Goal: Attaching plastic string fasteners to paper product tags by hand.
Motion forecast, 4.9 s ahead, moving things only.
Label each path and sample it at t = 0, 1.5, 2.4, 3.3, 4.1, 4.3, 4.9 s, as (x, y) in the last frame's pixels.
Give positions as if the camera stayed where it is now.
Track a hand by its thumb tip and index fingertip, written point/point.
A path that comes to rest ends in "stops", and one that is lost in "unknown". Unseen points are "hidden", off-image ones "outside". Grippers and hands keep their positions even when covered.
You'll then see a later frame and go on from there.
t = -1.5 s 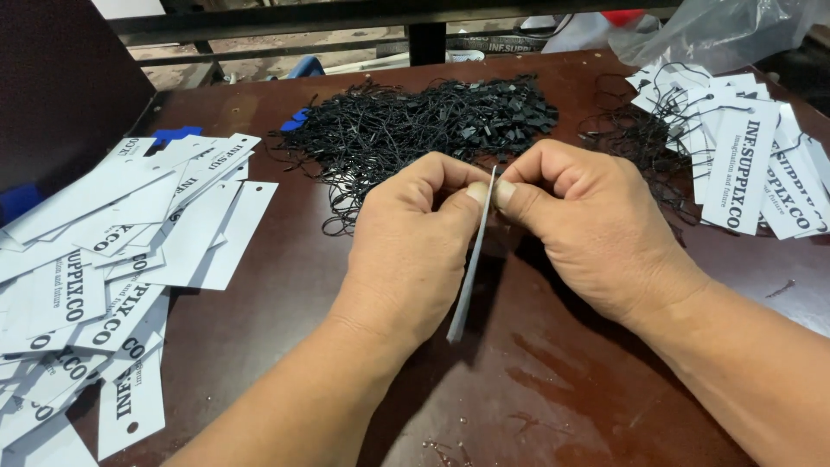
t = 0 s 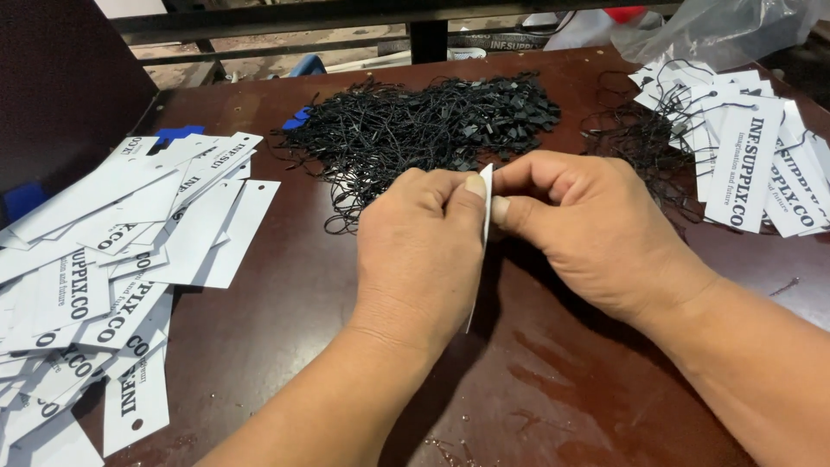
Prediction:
white printed paper tag: (480, 246) (553, 194) (745, 172) stops
black string fastener: hidden (549, 137) (726, 138) stops
left hand: (472, 184)/(489, 193) (441, 189)/(451, 207) (437, 184)/(445, 170) (376, 172)/(374, 152) (429, 187)/(433, 167) (472, 206)/(452, 222) (427, 222)/(441, 220)
right hand: (490, 205)/(473, 199) (583, 147)/(567, 156) (828, 24)/(823, 27) (462, 212)/(460, 200) (504, 188)/(492, 167) (508, 180)/(491, 169) (649, 116)/(626, 100)

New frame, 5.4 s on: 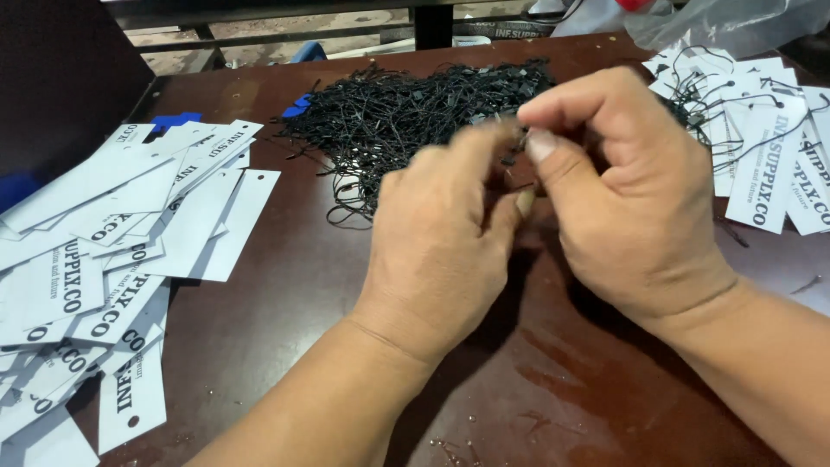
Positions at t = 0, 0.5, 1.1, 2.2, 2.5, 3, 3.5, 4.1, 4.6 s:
white printed paper tag: hidden hidden hidden (122, 146) (129, 134) (478, 211) (493, 244) (503, 245) (553, 239)
black string fastener: (519, 149) (505, 156) (488, 164) (470, 186) (468, 190) (502, 183) (500, 185) (498, 183) (512, 170)
left hand: (516, 204)/(517, 139) (434, 156)/(450, 146) (476, 162)/(471, 146) (125, 158)/(72, 181) (141, 145)/(111, 151) (462, 215)/(494, 157) (474, 218)/(497, 172) (473, 165)/(497, 189) (471, 182)/(472, 194)
right hand: (544, 137)/(533, 121) (699, 108)/(695, 88) (494, 176)/(476, 142) (496, 178)/(498, 200) (493, 180)/(496, 202) (503, 168)/(502, 184) (499, 168)/(499, 189) (497, 174)/(499, 195) (504, 181)/(484, 205)

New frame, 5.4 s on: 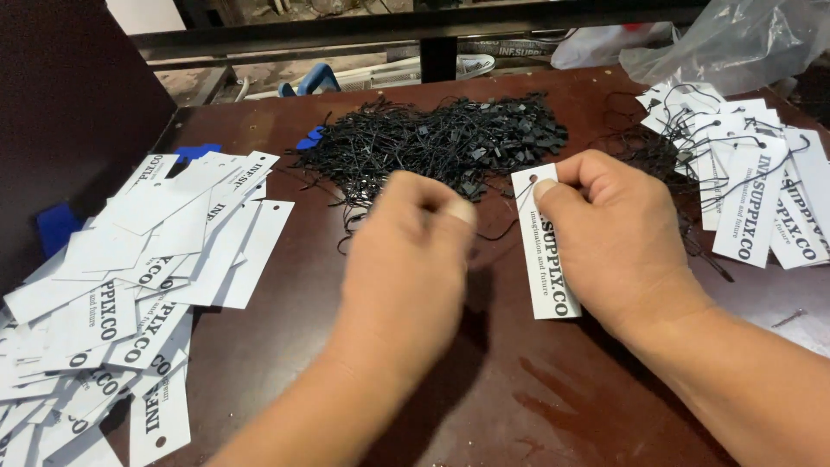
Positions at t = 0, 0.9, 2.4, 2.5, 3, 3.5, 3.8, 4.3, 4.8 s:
white printed paper tag: (546, 243) (609, 218) (746, 211) stops
black string fastener: (516, 201) (596, 177) (728, 178) stops
black string fastener: hidden hidden hidden hidden hidden (401, 200) (501, 227) (497, 260) (500, 238)
left hand: (460, 209)/(458, 219) (498, 276)/(485, 289) (458, 241)/(469, 229) (471, 243)/(466, 182) (441, 154)/(451, 156) (391, 176)/(404, 181) (486, 218)/(484, 212) (495, 223)/(504, 178) (195, 180)/(153, 182)
right hand: (544, 187)/(533, 204) (630, 163)/(629, 158) (543, 188)/(541, 202) (538, 202)/(533, 212) (662, 158)/(653, 131) (629, 169)/(611, 151) (511, 214)/(505, 201) (489, 255)/(494, 264) (515, 210)/(518, 229)

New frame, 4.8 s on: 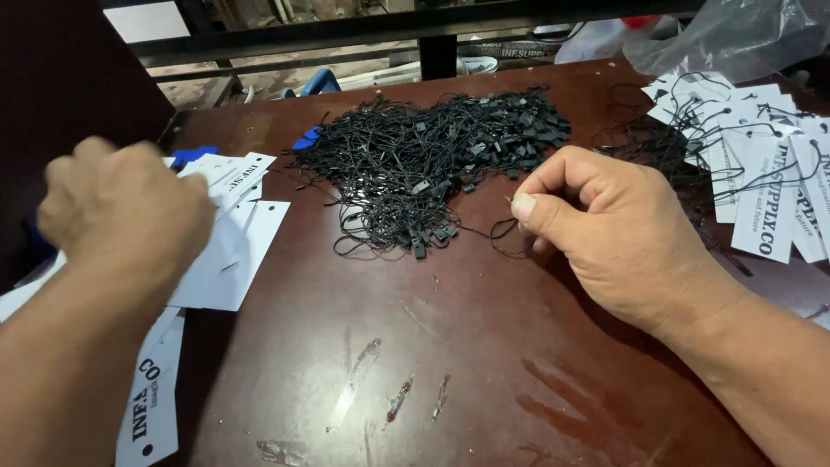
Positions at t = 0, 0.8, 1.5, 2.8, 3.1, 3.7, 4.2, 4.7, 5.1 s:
white printed paper tag: hidden (392, 181) (512, 225) (564, 274) (560, 248) (602, 197) (798, 148) (786, 186) (786, 186)
black string fastener: (503, 231) (502, 230) (538, 229) hidden (506, 208) (584, 156) (741, 127) (718, 142) (718, 142)
left hand: (192, 177)/(151, 180) (384, 236)/(408, 170) (511, 257)/(558, 197) (502, 195)/(489, 212) (466, 174)/(462, 192) (502, 223)/(500, 235) (494, 222)/(501, 226) (374, 187)/(383, 185) (391, 196)/(398, 206)
right hand: (518, 201)/(522, 221) (523, 202)/(521, 221) (538, 184)/(538, 203) (525, 202)/(505, 225) (530, 193)/(517, 202) (610, 141)/(612, 138) (825, 69)/(818, 49) (487, 196)/(469, 188) (480, 205)/(486, 217)

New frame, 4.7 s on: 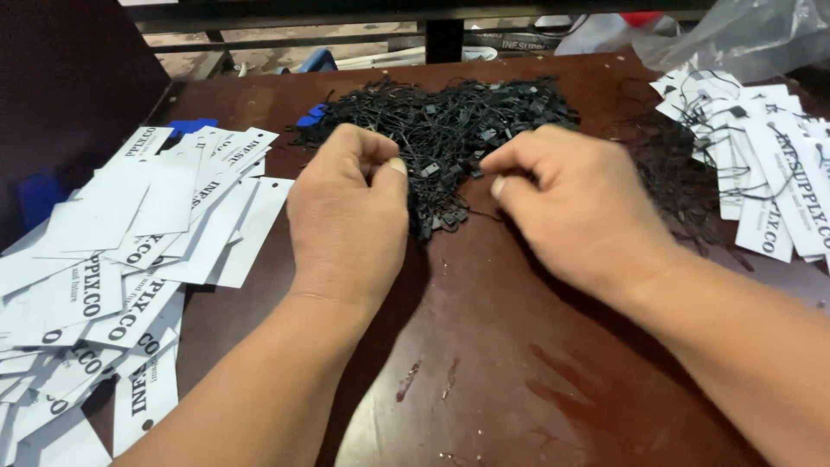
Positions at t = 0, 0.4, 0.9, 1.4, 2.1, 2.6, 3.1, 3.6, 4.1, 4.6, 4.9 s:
black string fastener: hidden hidden hidden hidden (491, 142) (521, 143) (525, 140) (531, 196) stops
left hand: (388, 166)/(397, 165) (405, 177)/(411, 187) (417, 171)/(417, 167) (460, 207)/(471, 193) (482, 139)/(491, 149) (497, 139)/(509, 153) (518, 134)/(504, 156) (463, 143)/(458, 146) (458, 93)/(467, 106) (427, 71)/(442, 83) (386, 113)/(409, 100)
right hand: (503, 181)/(484, 173) (493, 191)/(497, 203) (502, 168)/(521, 188) (520, 173)/(514, 154) (561, 137)/(544, 145) (523, 154)/(525, 144) (531, 164)/(530, 115) (647, 128)/(638, 102) (671, 135)/(663, 106) (638, 144)/(624, 120) (611, 138)/(589, 127)

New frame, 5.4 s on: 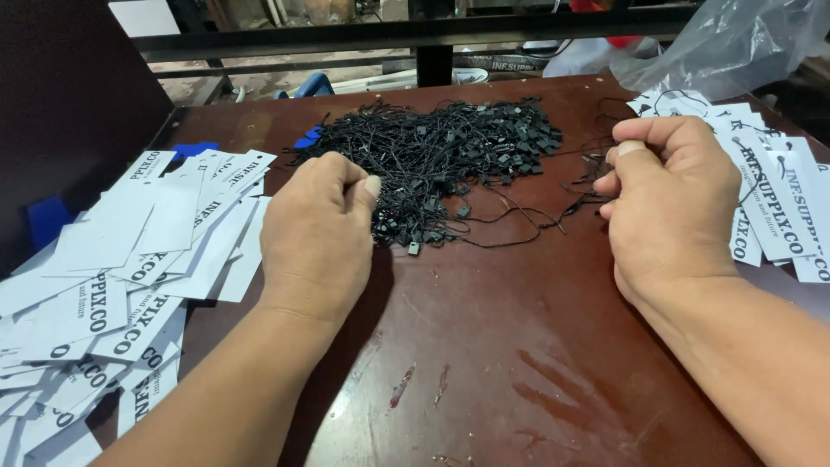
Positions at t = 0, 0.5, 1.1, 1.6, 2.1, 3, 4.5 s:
black string fastener: hidden hidden (392, 203) (438, 210) (488, 226) (485, 230) (513, 227)
left hand: (367, 180)/(361, 200) (376, 154)/(352, 105) (378, 184)/(397, 195) (430, 191)/(428, 214) (486, 196)/(472, 250) (209, 205)/(121, 213) (475, 243)/(510, 203)
right hand: (628, 156)/(617, 135) (586, 156)/(569, 142) (619, 147)/(622, 133) (574, 164)/(571, 119) (487, 226)/(498, 231) (502, 213)/(504, 227) (519, 194)/(516, 213)

